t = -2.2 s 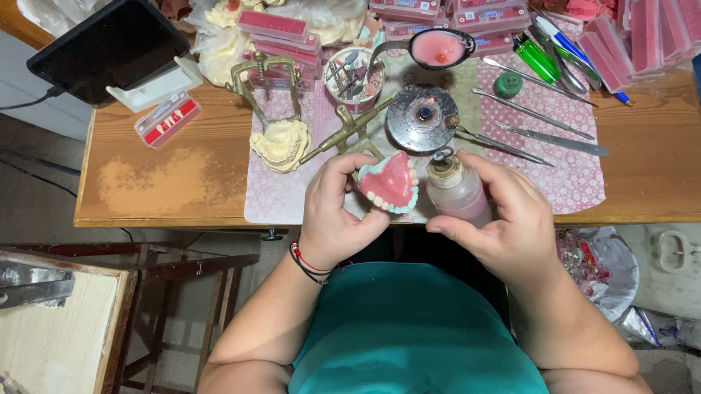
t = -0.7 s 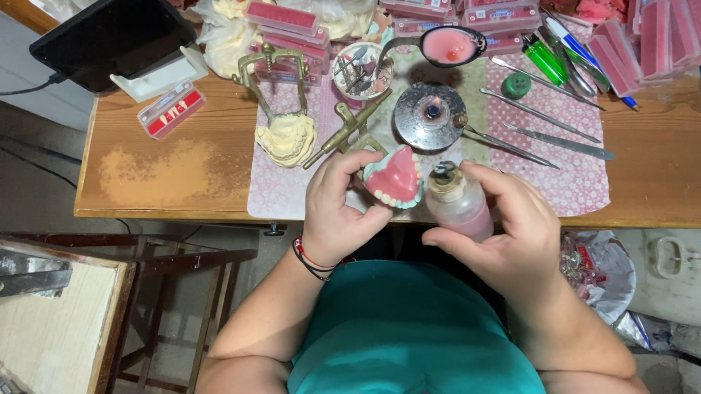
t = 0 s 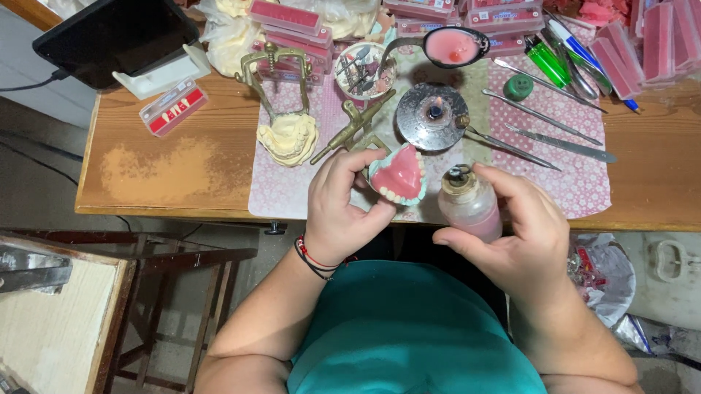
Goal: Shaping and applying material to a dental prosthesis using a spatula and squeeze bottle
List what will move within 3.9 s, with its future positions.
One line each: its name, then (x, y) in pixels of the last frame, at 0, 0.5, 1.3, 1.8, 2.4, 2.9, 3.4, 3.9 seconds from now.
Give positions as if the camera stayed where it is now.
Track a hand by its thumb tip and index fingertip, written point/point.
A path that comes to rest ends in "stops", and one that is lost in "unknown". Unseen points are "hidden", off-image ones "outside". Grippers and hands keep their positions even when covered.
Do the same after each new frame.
pink wax denture on cast with brass articulator arm: (398, 174) (403, 175) (395, 178) (386, 177) (382, 179) (384, 177) stops
translucent squeeze bottle with metal nozzle: (470, 207) (461, 199) (463, 214) (482, 208) (462, 215) (468, 214) (452, 215) (483, 210)
right hand: (434, 238)/(480, 172) (427, 228)/(469, 167) (432, 246)/(469, 182) (451, 241)/(494, 180) (428, 248)/(471, 182) (436, 245)/(481, 181) (419, 248)/(461, 181) (450, 240)/(496, 179)

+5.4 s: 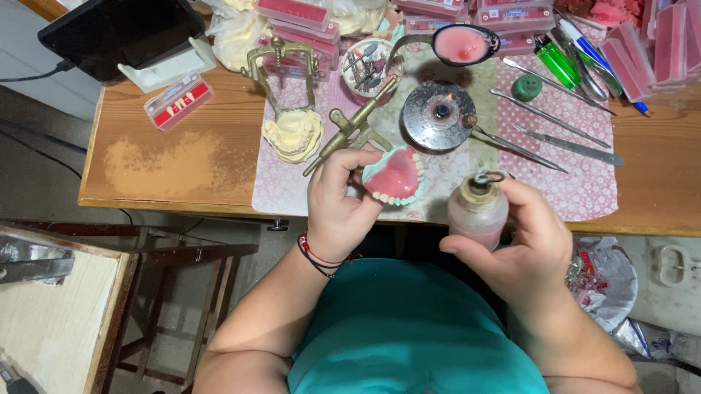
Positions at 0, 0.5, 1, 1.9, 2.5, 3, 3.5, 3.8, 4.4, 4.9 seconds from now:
pink wax denture on cast with brass articulator arm: (393, 176) (381, 179) (389, 173) (385, 179) (389, 172) (395, 166) (402, 161) (402, 160) (409, 165) (409, 164)
translucent squeeze bottle with metal nozzle: (478, 213) (475, 213) (454, 224) (468, 222) (449, 225) (482, 212) (437, 219) (504, 202) stops
left hand: (387, 183)/(375, 158) (383, 183)/(365, 157) (387, 184)/(372, 158) (385, 182)/(370, 160) (384, 183)/(371, 158) (385, 182)/(373, 154) (381, 190)/(376, 153) (387, 189)/(374, 156) (412, 191)/(381, 173) (412, 189)/(383, 172)
right hand: (442, 244)/(491, 185) (441, 242)/(490, 183) (419, 253)/(460, 191) (435, 253)/(479, 195) (419, 257)/(455, 196) (448, 245)/(495, 186) (402, 247)/(451, 189) (470, 231)/(525, 175) stops

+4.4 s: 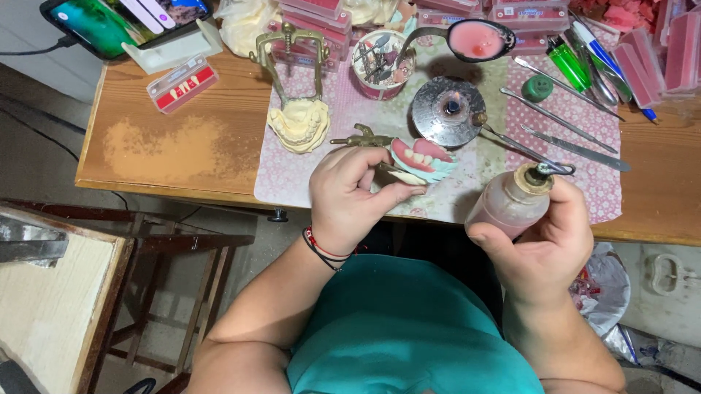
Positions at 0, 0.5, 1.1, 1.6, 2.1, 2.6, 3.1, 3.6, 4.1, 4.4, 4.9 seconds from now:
pink wax denture on cast with brass articulator arm: (419, 160) (420, 159) (394, 172) (352, 158) (349, 144) (351, 143) (346, 148) (357, 164) (381, 192) stops
translucent squeeze bottle with metal nozzle: (510, 202) (508, 201) (507, 197) (487, 199) (425, 196) (415, 192) (424, 190) (444, 196) (462, 208) (460, 216) (483, 219)
left hand: (421, 186)/(391, 167) (421, 184)/(393, 165) (413, 171)/(377, 160) (394, 178)/(370, 146) (386, 171)/(375, 139) (385, 165)/(379, 138) (382, 172)/(374, 140) (396, 180)/(380, 137) (410, 191)/(395, 155) (412, 192)/(396, 158) (410, 196)/(387, 159)
right hand: (476, 230)/(536, 178) (474, 227)/(532, 176) (474, 225)/(530, 172) (451, 225)/(506, 177) (391, 232)/(442, 163) (380, 225)/(431, 156) (392, 225)/(442, 155) (413, 226)/(459, 160) (432, 243)/(477, 174) (433, 253)/(470, 186) (456, 257)/(493, 189)

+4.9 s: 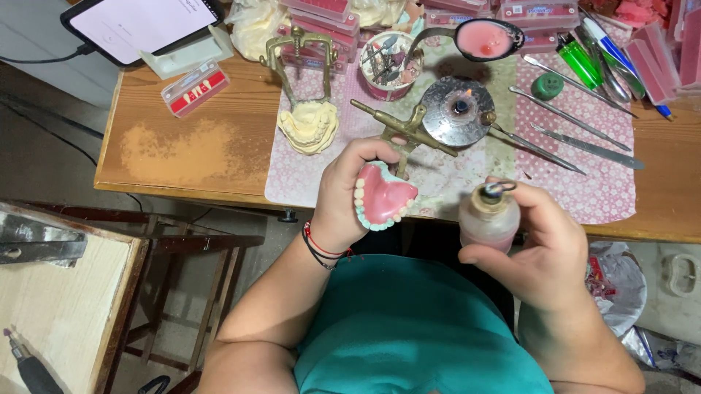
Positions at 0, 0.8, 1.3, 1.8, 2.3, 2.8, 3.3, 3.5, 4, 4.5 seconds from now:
pink wax denture on cast with brass articulator arm: (383, 196) (397, 188) (406, 189) (408, 179) (404, 175) (396, 179) (401, 184) (404, 180) (408, 171) (397, 170)
translucent squeeze bottle with metal nozzle: (489, 219) (536, 194) (537, 193) (470, 218) (485, 213) (508, 203) (512, 199) (510, 198) (465, 217) (486, 209)
left hand: (414, 197)/(392, 160) (417, 205)/(388, 157) (408, 184)/(390, 162) (399, 174)/(391, 157) (403, 168)/(384, 154) (415, 183)/(380, 151) (420, 193)/(399, 155) (412, 193)/(399, 152) (383, 193)/(407, 134) (380, 191)/(395, 134)
right hand: (462, 257)/(498, 189) (504, 222)/(548, 172) (503, 220)/(549, 173) (436, 247)/(484, 185) (452, 248)/(500, 185) (477, 231)/(523, 181) (479, 226)/(527, 180) (479, 224)/(526, 178) (431, 248)/(483, 183) (454, 241)/(510, 183)

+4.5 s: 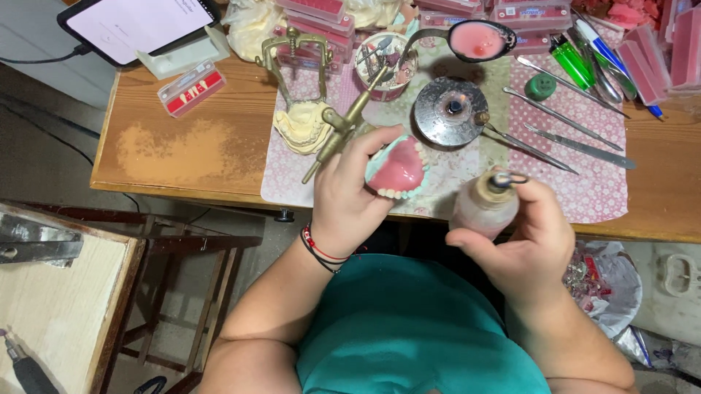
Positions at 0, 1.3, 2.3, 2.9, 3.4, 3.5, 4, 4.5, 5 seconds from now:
pink wax denture on cast with brass articulator arm: (396, 167) (392, 199) (396, 179) (391, 178) (397, 172) (398, 166) (395, 168) (398, 173) (403, 177)
translucent squeeze bottle with metal nozzle: (484, 207) (498, 200) outside outside stops
double-ended metal wax spatula: (531, 150) (531, 150) (531, 150) (535, 153) (589, 144) (581, 128) (565, 126) (562, 128) (539, 168)
left hand: (380, 189)/(394, 132) (416, 197)/(408, 167) (429, 208)/(405, 154) (423, 206)/(398, 155) (428, 202)/(400, 148) (429, 195)/(404, 141) (422, 192)/(399, 140) (424, 198)/(406, 145) (424, 198)/(416, 153)
right hand: (453, 239)/(509, 181) (463, 229)/(516, 179) outside (561, 162)/(551, 168) (555, 127)/(558, 117) (541, 109)/(535, 95) (547, 110)/(521, 107) (552, 111)/(520, 110) (571, 175)/(534, 169)

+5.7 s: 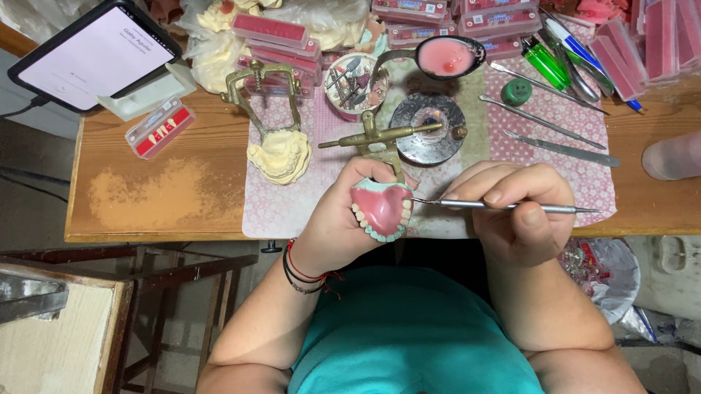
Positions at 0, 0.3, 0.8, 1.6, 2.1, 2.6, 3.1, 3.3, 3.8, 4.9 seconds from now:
double-ended metal wax spatula: (505, 206) (504, 207) (505, 208) (527, 200) (532, 146) (511, 198) (513, 200) (505, 201) (512, 202) (538, 170)
left hand: (405, 227)/(391, 184) (405, 228)/(389, 185) (405, 232)/(390, 185) (401, 233)/(385, 182) (400, 230)/(383, 182) (405, 227)/(393, 183) (401, 229)/(392, 184) (403, 230)/(393, 184) (403, 233)/(391, 185) (401, 221)/(389, 169)
right hand: (523, 211)/(493, 203) (524, 212)/(494, 204) (528, 212)/(496, 204) (551, 203)/(514, 193) (524, 130)/(504, 129) (525, 198)/(503, 190) (527, 200)/(504, 192) (521, 204)/(498, 194) (525, 202)/(503, 195) (558, 149)/(526, 151)

